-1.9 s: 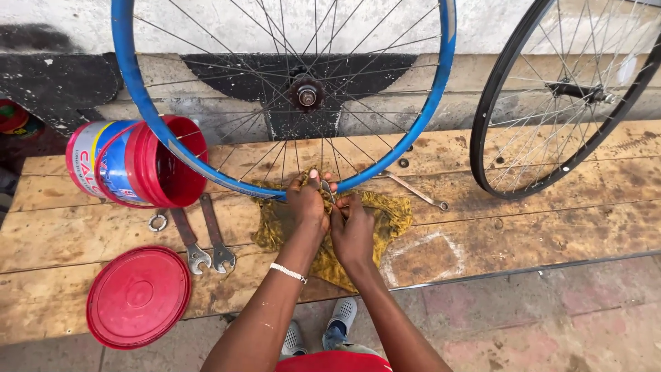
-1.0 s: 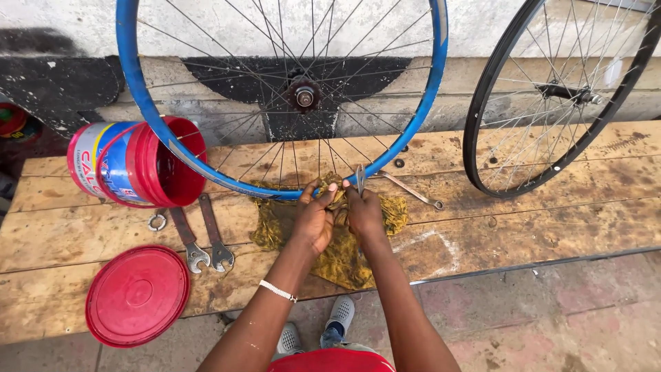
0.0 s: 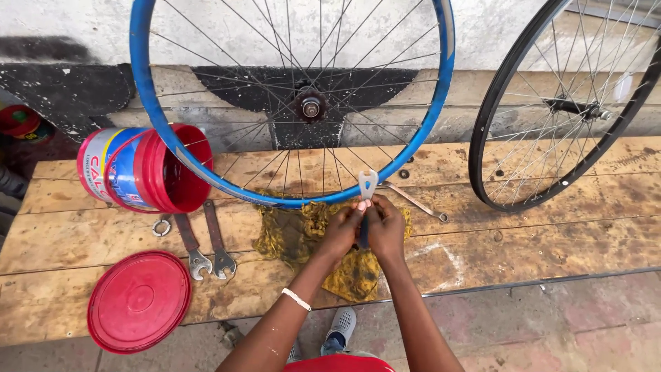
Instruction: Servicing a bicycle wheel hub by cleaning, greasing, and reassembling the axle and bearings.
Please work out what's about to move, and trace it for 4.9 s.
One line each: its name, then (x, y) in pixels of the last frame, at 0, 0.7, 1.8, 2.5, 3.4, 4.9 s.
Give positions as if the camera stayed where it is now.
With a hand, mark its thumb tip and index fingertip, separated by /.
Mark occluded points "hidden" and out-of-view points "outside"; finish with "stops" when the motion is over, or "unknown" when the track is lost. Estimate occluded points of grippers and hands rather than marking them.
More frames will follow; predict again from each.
flat cone wrench with blue handle: (366, 205) (337, 192) (259, 104) (253, 104) (297, 148) (273, 51)
double-ended ring spanner: (414, 202) (409, 196) (340, 116) (334, 120) (339, 117) (344, 119)
left hand: (366, 201)/(369, 210) (334, 197)/(340, 193) (269, 99)/(262, 97) (264, 103)/(254, 102) (302, 136)/(301, 147) (296, 77)/(289, 78)
right hand: (369, 200)/(365, 196) (407, 201)/(413, 198) (325, 108)/(324, 107) (313, 110)/(315, 109) (311, 106)/(317, 112) (315, 108)/(330, 122)

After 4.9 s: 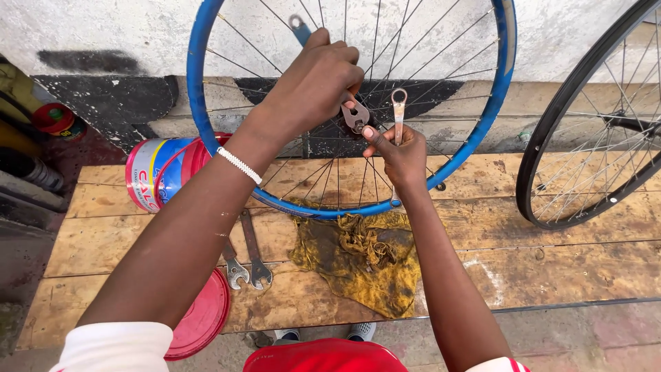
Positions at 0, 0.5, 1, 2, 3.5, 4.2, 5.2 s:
flat cone wrench with blue handle: (328, 72) (336, 73) (310, 123) (308, 124) (307, 119) (310, 109) (310, 100)
double-ended ring spanner: (398, 143) (399, 144) (396, 141) (427, 125) (415, 138) (409, 145) (379, 163)
left hand: (349, 98)/(344, 100) (348, 94)/(355, 98) (339, 128)/(324, 108) (325, 126)/(302, 135) (332, 126)/(315, 105) (334, 125)/(322, 103) (332, 118)/(324, 103)
right hand: (366, 129)/(381, 144) (366, 130)/(381, 147) (361, 127)/(374, 148) (366, 131)/(384, 133) (361, 137)/(381, 138) (361, 138)/(377, 138) (350, 131)/(365, 144)

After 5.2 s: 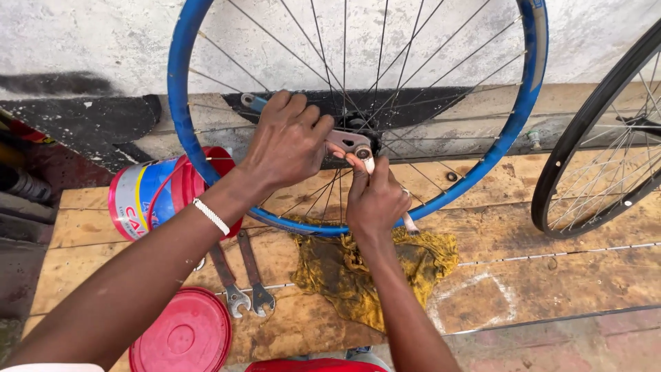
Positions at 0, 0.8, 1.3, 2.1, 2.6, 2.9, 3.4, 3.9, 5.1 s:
blue bicycle wheel: (356, 124) (356, 124) (356, 124) (356, 124) (356, 124) (356, 124) (365, 128) (374, 187) (370, 187)
flat cone wrench with blue handle: (308, 123) (315, 128) (316, 132) (316, 127) (318, 122) (280, 98) (203, 47) (181, 199) (348, 214)
double-ended ring spanner: (387, 191) (409, 199) (414, 192) (418, 182) (420, 181) (423, 187) (409, 197) (437, 253) (461, 271)
left hand: (334, 142)/(324, 126) (335, 140)/(337, 141) (328, 132)/(336, 141) (352, 149)/(318, 129) (307, 126)/(331, 114) (275, 85)/(282, 78) (220, 45)/(197, 21) (283, 224)/(287, 203) (397, 220)/(372, 197)
right hand: (355, 157)/(371, 169) (383, 171)/(389, 178) (385, 171)/(393, 170) (372, 166)/(390, 171) (367, 169)/(390, 168) (391, 158)/(406, 155) (391, 151)/(391, 164) (431, 201)/(430, 230) (433, 244)/(435, 237)

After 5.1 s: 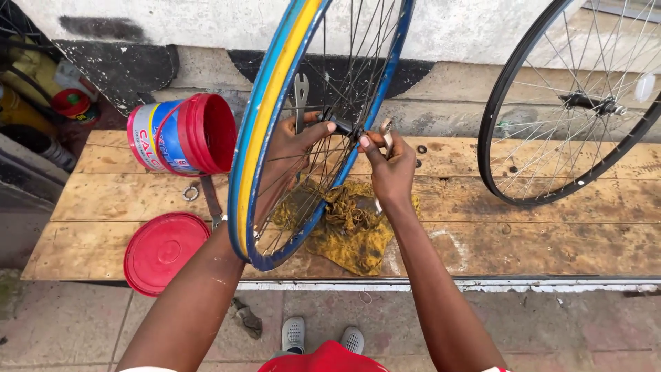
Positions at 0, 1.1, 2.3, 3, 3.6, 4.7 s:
blue bicycle wheel: (333, 124) (337, 120) (342, 72) (343, 76) (342, 76) (339, 72)
flat cone wrench with blue handle: (301, 116) (223, 128) (288, 61) (310, 45) (301, 72) (316, 97)
double-ended ring spanner: (383, 165) (371, 167) (348, 125) (350, 126) (352, 126) (334, 125)
left hand: (334, 117)/(323, 111) (252, 100)/(218, 47) (299, 64)/(304, 57) (332, 55)/(322, 44) (315, 74)/(307, 69) (326, 91)/(314, 122)
right hand: (361, 139)/(364, 138) (361, 134)/(367, 138) (342, 90)/(349, 96) (343, 89)/(348, 96) (344, 95)/(363, 96) (344, 88)/(334, 108)

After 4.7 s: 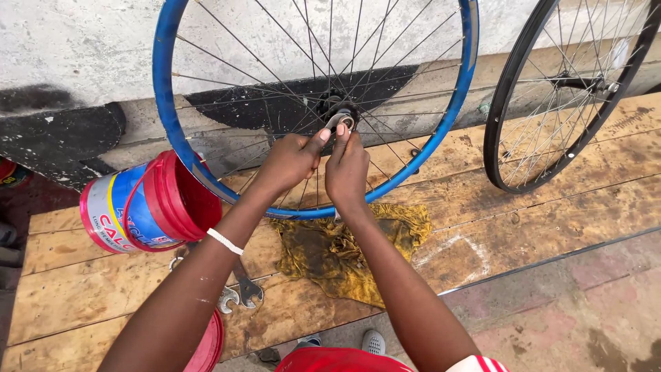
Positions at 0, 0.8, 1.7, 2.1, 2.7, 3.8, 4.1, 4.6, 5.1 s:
blue bicycle wheel: (333, 103) (333, 103) (333, 103) (333, 103) (333, 103) (343, 102) (345, 104) (348, 104) (368, 131)
flat cone wrench with blue handle: (315, 143) (308, 151) (310, 154) (305, 151) (303, 150) (301, 126) (307, 122) (312, 131) (336, 159)
double-ended ring spanner: (342, 168) (350, 176) (308, 169) (303, 168) (303, 167) (325, 162) (317, 156) (346, 163) (381, 185)
left hand: (326, 133)/(319, 171) (312, 153)/(305, 175) (289, 152)/(302, 176) (283, 151)/(300, 169) (288, 143)/(295, 161) (299, 130)/(280, 144) (304, 132)/(280, 134) (302, 144)/(291, 137) (323, 155)/(326, 148)
right hand: (347, 127)/(336, 148) (354, 138)/(346, 156) (344, 134)/(320, 145) (341, 132)/(316, 143) (346, 130)/(319, 142) (343, 155)/(311, 175) (337, 147)/(304, 162) (349, 156)/(328, 184) (384, 185)/(363, 218)

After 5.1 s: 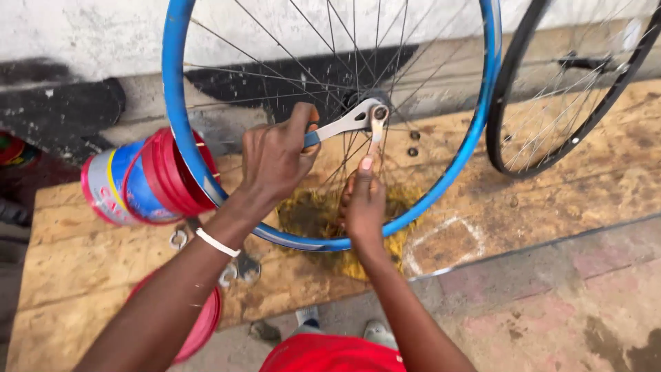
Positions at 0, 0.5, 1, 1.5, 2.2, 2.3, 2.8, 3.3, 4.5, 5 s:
blue bicycle wheel: (358, 106) (350, 211) (355, 221) (347, 214) (344, 214) (343, 214) (351, 213) (357, 215) (348, 217) (347, 218)
flat cone wrench with blue handle: (323, 132) (337, 233) (340, 237) (327, 226) (319, 225) (320, 228) (331, 232) (331, 235) (326, 236) (324, 235)
double-ended ring spanner: (369, 160) (375, 244) (356, 248) (328, 235) (339, 247) (343, 249) (353, 249) (381, 247) (367, 214) (362, 216)
left hand: (311, 129)/(313, 121) (333, 248)/(326, 240) (328, 232)/(335, 239) (328, 233)/(325, 222) (327, 225)/(309, 232) (329, 228)/(310, 237) (341, 235)/(322, 243) (342, 235)/(323, 246) (336, 235)/(318, 239) (336, 234)/(316, 229)
right hand: (372, 160)/(350, 193) (374, 240)/(368, 267) (356, 236)/(343, 255) (335, 224)/(319, 232) (341, 236)/(333, 256) (345, 238)/(339, 260) (354, 243)/(350, 264) (377, 241)/(387, 263) (346, 211)/(350, 208) (356, 215)/(351, 209)

